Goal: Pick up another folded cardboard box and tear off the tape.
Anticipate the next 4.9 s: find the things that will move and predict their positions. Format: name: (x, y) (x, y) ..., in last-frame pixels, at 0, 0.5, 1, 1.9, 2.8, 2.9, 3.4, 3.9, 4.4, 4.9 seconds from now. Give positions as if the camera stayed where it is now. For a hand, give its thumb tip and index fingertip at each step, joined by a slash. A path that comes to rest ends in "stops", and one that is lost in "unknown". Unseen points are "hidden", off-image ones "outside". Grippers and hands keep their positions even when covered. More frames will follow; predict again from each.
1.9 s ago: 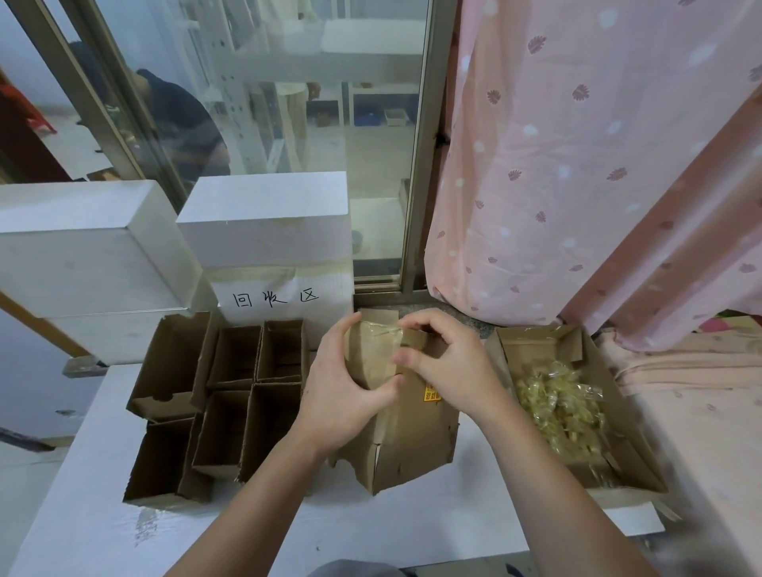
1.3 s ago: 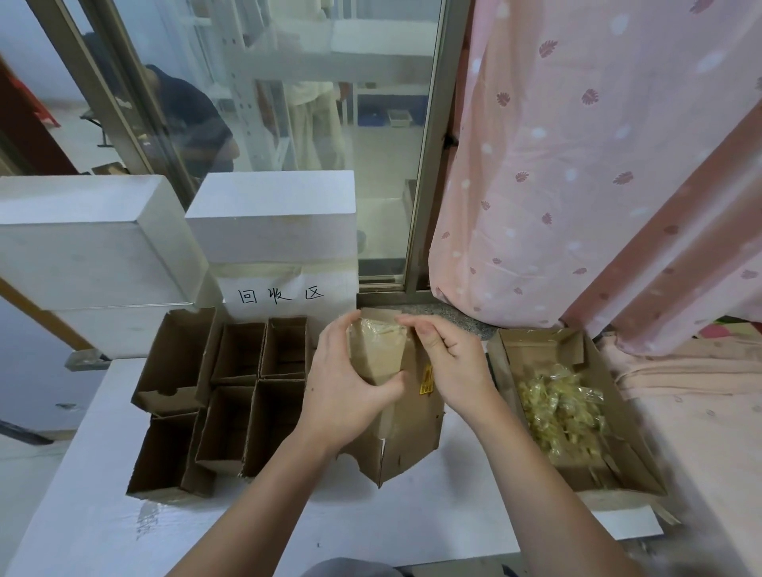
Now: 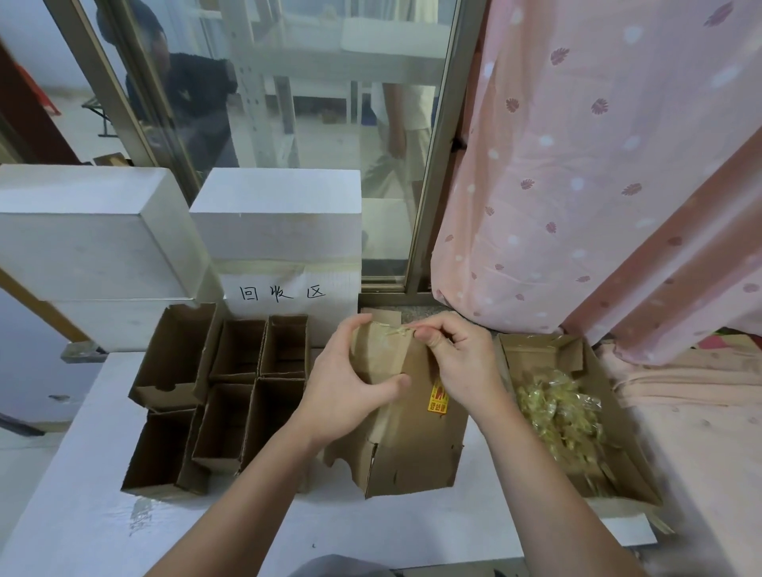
brown cardboard box with yellow label: (402, 410) (404, 409) (386, 389) (375, 387) (372, 389) (377, 389) (376, 391) (386, 389) (385, 396) (382, 404)
left hand: (406, 381)/(376, 316) (402, 384)/(376, 316) (402, 390)/(375, 311) (404, 394)/(371, 313) (412, 394)/(365, 298) (418, 400)/(372, 300) (420, 400)/(367, 300) (412, 391)/(365, 312) (387, 364)/(357, 315) (394, 365)/(361, 314)
right hand: (414, 324)/(407, 325) (418, 325)/(408, 327) (396, 355)/(398, 314) (391, 341)/(388, 317) (378, 355)/(379, 325) (382, 345)/(385, 329) (369, 354)/(376, 321) (404, 317)/(401, 327) (376, 364)/(372, 327) (394, 327)/(386, 327)

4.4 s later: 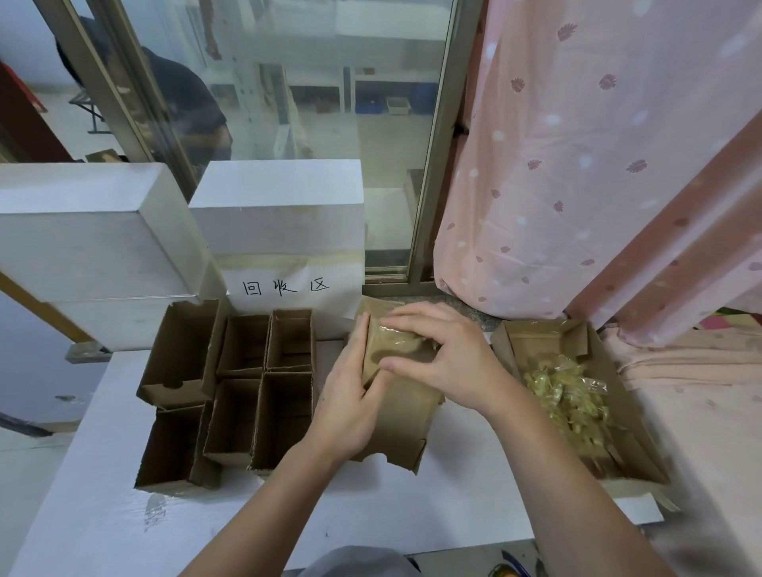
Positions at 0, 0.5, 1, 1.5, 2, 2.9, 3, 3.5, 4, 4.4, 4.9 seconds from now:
brown cardboard box with yellow label: (396, 387) (394, 395) (395, 407) (399, 413) (399, 412) (402, 407) (399, 403) (397, 411) stops
left hand: (398, 355)/(364, 307) (404, 356)/(368, 305) (402, 362)/(372, 316) (403, 356)/(375, 318) (396, 357)/(385, 319) (434, 411)/(403, 310) (424, 408)/(406, 327) (417, 407)/(392, 356) (414, 402)/(389, 355) (412, 410)/(386, 363) (417, 412)/(391, 362)
right hand: (386, 355)/(381, 318) (404, 317)/(395, 318) (399, 335)/(381, 322) (392, 320)/(406, 334) (390, 339)/(378, 333) (407, 333)/(406, 345) (398, 348)/(397, 359) (403, 393)/(391, 376) (404, 369)/(398, 370) (412, 372)/(393, 363) (425, 366)/(413, 367)

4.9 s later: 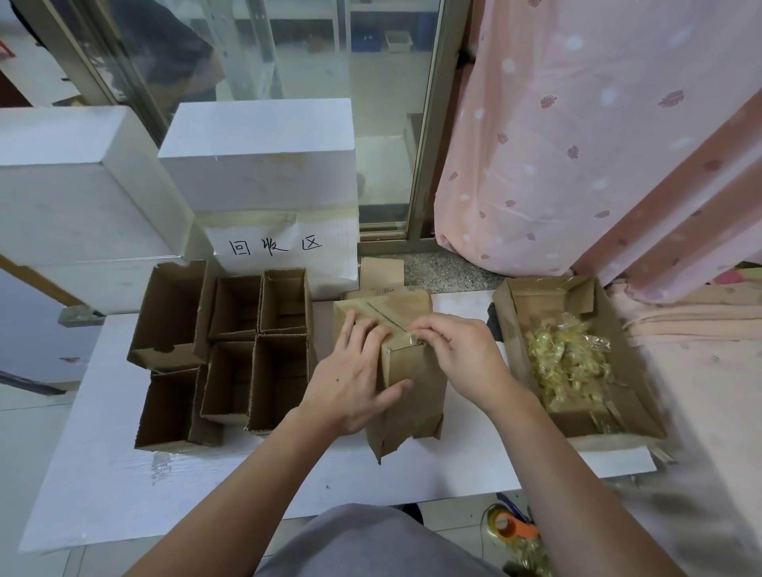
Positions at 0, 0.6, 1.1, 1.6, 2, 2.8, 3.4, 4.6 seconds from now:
brown cardboard box with yellow label: (396, 377) (391, 375) (398, 384) (393, 405) (395, 420) (395, 415) (396, 397) (400, 407)
left hand: (413, 376)/(386, 324) (403, 373)/(378, 323) (418, 388)/(393, 331) (413, 405)/(391, 351) (415, 416)/(393, 367) (412, 412)/(392, 363) (412, 387)/(390, 344) (417, 392)/(395, 362)
right hand: (422, 329)/(409, 330) (414, 347)/(405, 320) (406, 347)/(408, 352) (401, 358)/(409, 367) (402, 364)/(410, 370) (393, 370)/(399, 377) (398, 366)/(404, 362) (408, 364)/(400, 366)

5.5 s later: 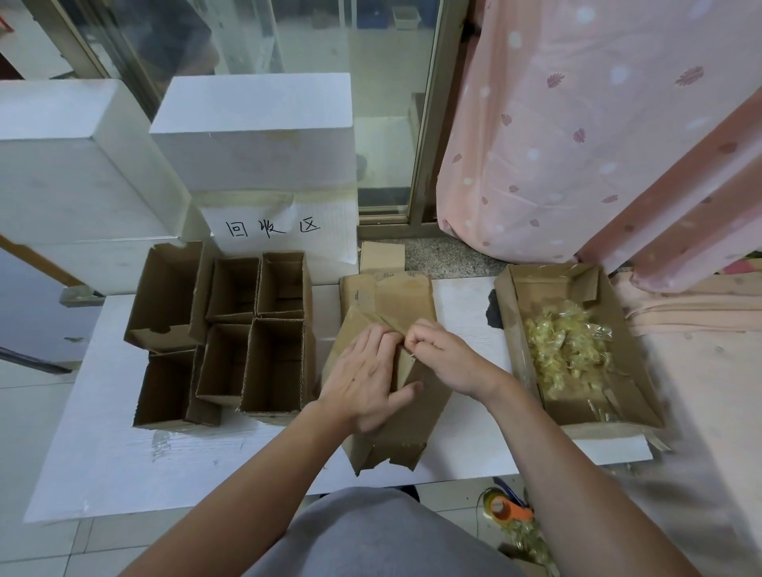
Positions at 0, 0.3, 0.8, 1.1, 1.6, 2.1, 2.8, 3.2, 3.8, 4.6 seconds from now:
brown cardboard box with yellow label: (391, 390) (392, 397) (397, 400) (394, 400) (393, 391) (396, 395) (386, 401) (382, 412) (388, 393) (395, 358)
left hand: (420, 378)/(400, 341) (417, 371)/(398, 339) (405, 364)/(388, 342) (406, 362)/(387, 338) (385, 350)/(375, 342) (384, 366)/(376, 351) (374, 372)/(371, 351) (417, 397)/(368, 334) (397, 393)/(363, 331) (400, 381)/(361, 304)
right hand: (413, 347)/(416, 357) (415, 348)/(415, 357) (392, 356)/(396, 355) (403, 359)/(405, 360) (393, 340)/(395, 342) (401, 356)/(400, 352) (396, 369)/(397, 362) (396, 356)/(391, 361) (389, 342)/(366, 339) (414, 314)/(409, 323)

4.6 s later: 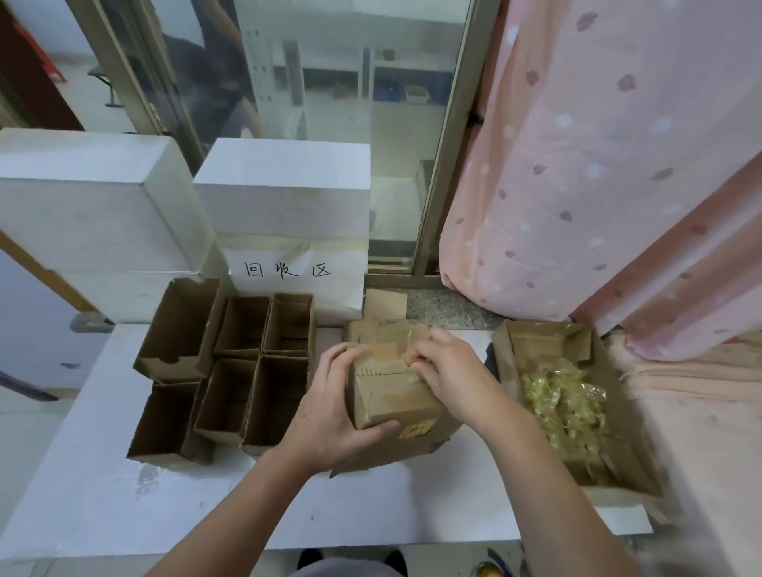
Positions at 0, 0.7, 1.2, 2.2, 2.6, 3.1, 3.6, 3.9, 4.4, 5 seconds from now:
brown cardboard box with yellow label: (396, 401) (402, 379) (412, 381) (419, 393) (417, 394) (421, 407) (406, 410) (404, 400) (408, 405) (413, 399)
left hand: (400, 424)/(367, 347) (409, 401)/(375, 318) (419, 406)/(383, 318) (434, 433)/(393, 340) (431, 433)/(390, 341) (433, 448)/(394, 350) (417, 450)/(378, 353) (413, 434)/(370, 344) (421, 449)/(386, 358) (420, 440)/(385, 351)
right hand: (416, 360)/(411, 368) (410, 341)/(425, 348) (441, 342)/(431, 343) (440, 358)/(441, 327) (444, 363)/(432, 342) (444, 351)/(446, 359) (424, 370)/(434, 374) (435, 368)/(421, 350) (430, 377)/(425, 377) (451, 374)/(432, 357)

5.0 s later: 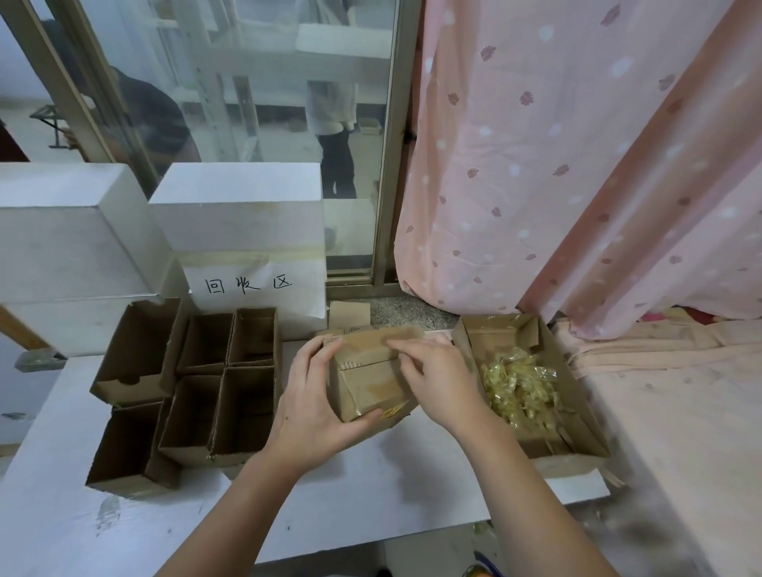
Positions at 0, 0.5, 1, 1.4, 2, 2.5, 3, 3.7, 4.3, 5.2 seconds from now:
brown cardboard box with yellow label: (371, 379) (379, 372) (377, 355) (381, 350) (363, 353) (369, 344) (373, 352) (388, 369) (378, 370) (369, 371)
left hand: (380, 415)/(341, 337) (383, 409)/(345, 330) (377, 388)/(335, 312) (373, 385)/(336, 307) (402, 359)/(373, 291) (414, 342)/(381, 280) (421, 345)/(381, 290) (424, 368)/(392, 302) (416, 372)/(383, 316) (408, 370)/(381, 314)
right hand: (405, 355)/(386, 342) (422, 335)/(427, 340) (421, 322)/(430, 301) (446, 315)/(450, 320) (388, 327)/(401, 298) (419, 306)/(418, 314) (417, 308)/(418, 299) (444, 312)/(445, 330) (429, 313)/(428, 319) (421, 310)/(428, 322)

